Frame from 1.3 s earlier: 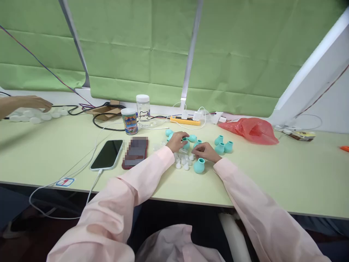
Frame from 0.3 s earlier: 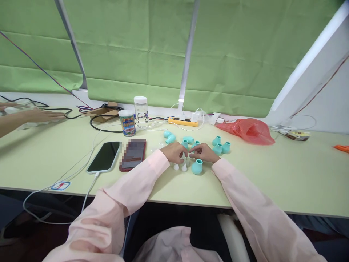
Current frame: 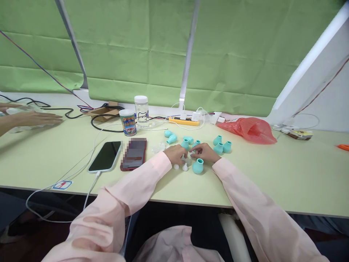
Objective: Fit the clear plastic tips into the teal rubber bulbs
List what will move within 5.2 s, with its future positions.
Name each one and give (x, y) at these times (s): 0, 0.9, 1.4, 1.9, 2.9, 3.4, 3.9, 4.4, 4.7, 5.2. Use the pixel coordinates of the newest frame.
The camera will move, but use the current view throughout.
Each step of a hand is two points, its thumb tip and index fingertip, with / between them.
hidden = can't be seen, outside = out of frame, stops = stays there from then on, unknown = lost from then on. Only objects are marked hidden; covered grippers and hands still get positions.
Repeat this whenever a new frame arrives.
clear plastic tip: (194, 154) (193, 156) (193, 157) (191, 153) (191, 152) (192, 150) (191, 149) (189, 150) (189, 148) (192, 147)
left hand: (183, 163)/(186, 159) (175, 152)/(176, 152) (176, 155)/(177, 155) (188, 150)/(188, 150) (190, 152)/(192, 150) (190, 154)/(194, 147) (189, 153)/(193, 146) (190, 154)/(191, 149) (190, 153)/(191, 145) (192, 151)/(191, 139)
right hand: (191, 156)/(190, 153) (192, 159)/(190, 158) (192, 160)/(192, 157) (194, 158)/(192, 152) (193, 158)/(190, 151) (194, 155)/(192, 148) (193, 155)/(193, 148) (192, 156)/(191, 149) (193, 154)/(192, 148) (195, 149)/(194, 145)

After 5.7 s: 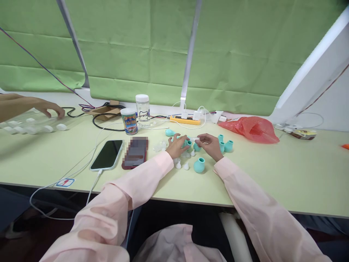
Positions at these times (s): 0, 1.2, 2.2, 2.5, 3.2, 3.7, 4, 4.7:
teal rubber bulb: (187, 144) (180, 143) (186, 144) (187, 145) (188, 146) (187, 142) (185, 141) (182, 141)
right hand: (197, 142)/(197, 138) (196, 147)/(196, 141) (196, 147)/(196, 148) (196, 147)/(197, 148) (196, 145)/(197, 148) (197, 143)/(200, 146) (198, 139)/(196, 144) (201, 141)/(197, 141)

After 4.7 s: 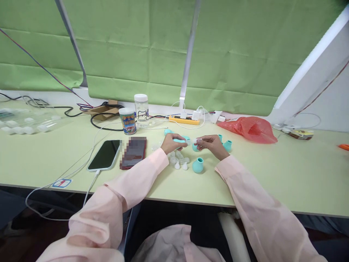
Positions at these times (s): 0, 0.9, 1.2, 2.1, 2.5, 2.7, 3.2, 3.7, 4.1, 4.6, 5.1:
teal rubber bulb: (179, 141) (180, 140) (180, 141) (194, 126) (207, 144) stops
clear plastic tip: (193, 142) (192, 142) (192, 144) (209, 126) (213, 136) stops
left hand: (188, 145)/(186, 141) (189, 145)/(186, 141) (189, 147)/(187, 143) (183, 136)/(183, 129) (177, 144)/(184, 144) (176, 146)/(181, 146) (180, 148)/(180, 147) (180, 151)/(182, 151) (167, 146)/(169, 146) (167, 157)/(170, 158) (167, 157)/(171, 158)
right hand: (199, 142)/(195, 141) (196, 144)/(192, 144) (196, 146)/(192, 147) (216, 126)/(213, 127) (214, 130)/(214, 132) (212, 132)/(213, 132) (198, 140)/(197, 142) (188, 152)/(183, 154) (189, 154)/(181, 156) (190, 154)/(183, 154) (188, 156)/(186, 153)

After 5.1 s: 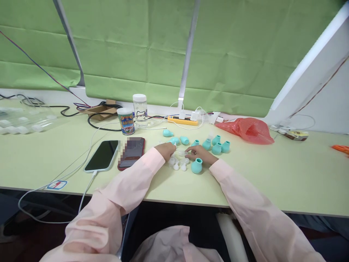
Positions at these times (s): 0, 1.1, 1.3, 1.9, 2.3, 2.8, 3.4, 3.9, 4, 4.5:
teal rubber bulb: (196, 166) (196, 166) (196, 166) (196, 166) (196, 166) (196, 166) (196, 166) (196, 167) (196, 166) (195, 146)
clear plastic tip: (186, 155) (187, 150) (187, 150) (188, 149) (188, 149) (186, 148) (187, 147) (178, 140) stops
left hand: (166, 158)/(169, 160) (185, 148)/(187, 147) (186, 148)/(187, 148) (187, 147)/(188, 147) (188, 148)/(189, 146) (188, 152)/(189, 146) (187, 151)/(188, 145) (181, 146)/(180, 138) (181, 145)/(181, 137) (185, 138)/(185, 133)
right hand: (186, 157)/(185, 154) (189, 155)/(186, 149) (189, 155)/(187, 149) (189, 154)/(187, 148) (190, 153)/(187, 147) (189, 152)/(187, 146) (190, 152)/(187, 145) (205, 173)/(193, 164) (204, 172)/(194, 164) (193, 150)/(194, 144)

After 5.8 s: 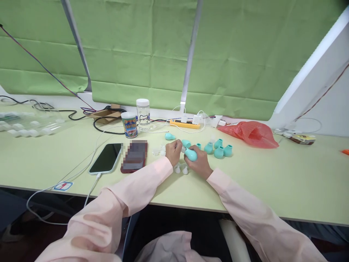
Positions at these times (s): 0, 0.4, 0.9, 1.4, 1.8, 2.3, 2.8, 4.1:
teal rubber bulb: (191, 154) (190, 155) (190, 152) (189, 153) (195, 148) (197, 149) (194, 151) (195, 155)
clear plastic tip: (183, 149) (183, 150) (183, 149) (185, 146) (185, 143) (189, 145) (187, 146) (186, 149)
left hand: (180, 140)/(179, 151) (180, 142)/(179, 152) (180, 141)/(181, 150) (180, 143)/(178, 149) (178, 135)/(180, 142) (179, 148)/(179, 146) (181, 143)/(180, 141) (184, 149)/(185, 148)

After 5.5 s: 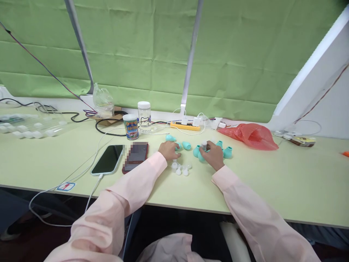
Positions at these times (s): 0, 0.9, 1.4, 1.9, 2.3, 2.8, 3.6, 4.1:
clear plastic tip: hidden hidden (181, 167) (183, 163) (181, 164) (183, 161) (185, 158) (187, 154)
left hand: (180, 153)/(179, 149) (165, 150)/(167, 149) (165, 158)/(168, 156) (171, 161)/(173, 158) (172, 149)/(171, 149) (168, 155)/(170, 152) (179, 152)/(180, 153) (186, 154)/(186, 151)
right hand: (202, 148)/(204, 148) (185, 169)/(181, 161) (180, 171)/(176, 163) (184, 168)/(181, 159) (181, 168)/(176, 160) (183, 162)/(180, 157) (185, 160)/(183, 155) (187, 156)/(186, 152)

